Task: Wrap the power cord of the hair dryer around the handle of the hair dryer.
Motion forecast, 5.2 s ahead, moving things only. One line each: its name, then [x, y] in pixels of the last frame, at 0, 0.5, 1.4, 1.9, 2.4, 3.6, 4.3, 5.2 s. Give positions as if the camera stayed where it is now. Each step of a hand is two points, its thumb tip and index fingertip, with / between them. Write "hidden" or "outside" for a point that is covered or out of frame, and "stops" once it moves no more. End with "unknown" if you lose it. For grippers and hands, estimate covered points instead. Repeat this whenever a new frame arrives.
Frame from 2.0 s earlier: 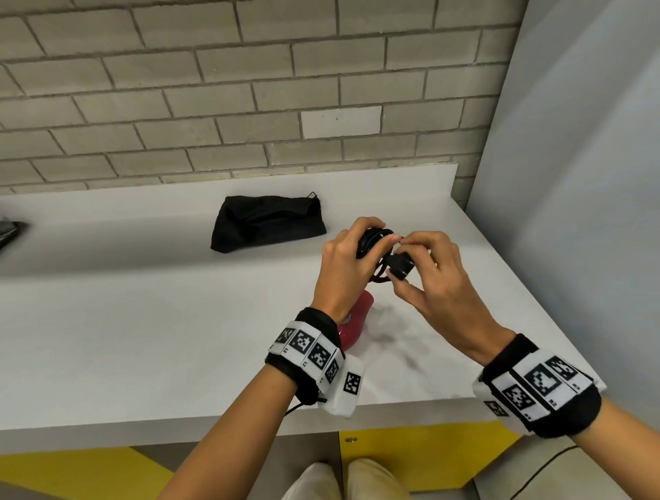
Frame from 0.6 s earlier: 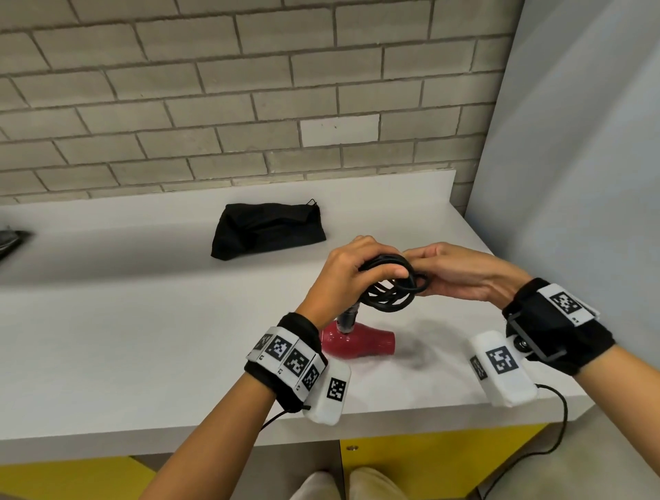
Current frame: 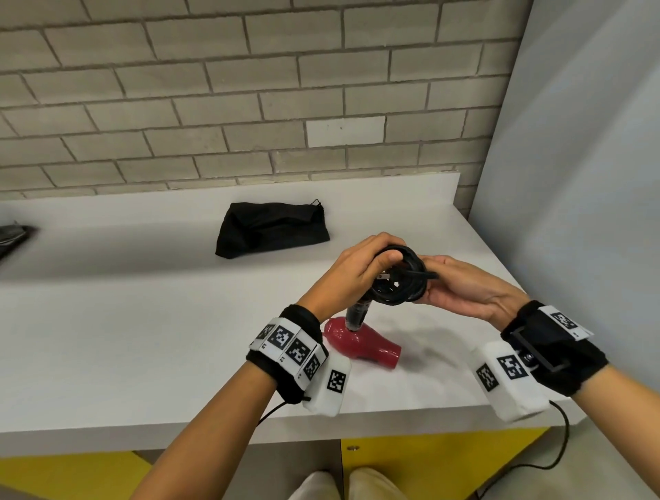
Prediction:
red hair dryer with black handle and cord: [356, 332] [359, 335] [360, 333] [356, 330] [352, 328] [356, 326] [369, 337] [391, 271]
left hand: [397, 247]/[405, 251] [402, 245]/[410, 250] [398, 258]/[410, 237] [382, 247]/[386, 231] [376, 251]/[384, 223] [384, 254]/[382, 221] [400, 287]/[418, 260] [414, 327]/[413, 304]
right hand: [402, 264]/[388, 273] [398, 259]/[374, 266] [418, 238]/[382, 252] [390, 279]/[398, 254] [386, 274]/[403, 254] [397, 250]/[414, 258] [424, 263]/[375, 292] [436, 305]/[418, 305]

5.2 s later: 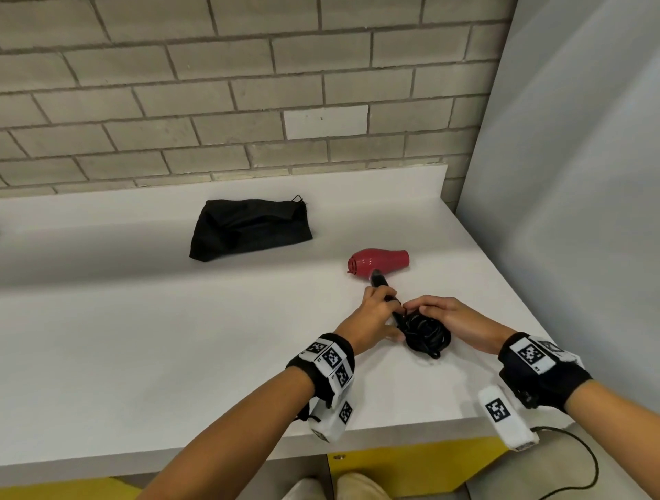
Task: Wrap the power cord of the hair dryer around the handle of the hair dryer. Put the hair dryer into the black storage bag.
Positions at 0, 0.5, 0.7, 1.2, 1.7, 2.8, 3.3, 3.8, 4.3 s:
red hair dryer with black handle and cord: [376, 272] [379, 261] [379, 261] [379, 261] [379, 261] [381, 273] [395, 279] [350, 351] [356, 305]
black drawstring storage bag: [250, 226] [250, 226] [250, 226] [250, 226] hidden [280, 304] [279, 301] [274, 292] [290, 302]
left hand: [401, 334]/[400, 308] [339, 314]/[343, 293] [294, 314]/[282, 278] unknown
right hand: [423, 310]/[404, 310] [376, 239]/[374, 250] [325, 228]/[325, 234] unknown

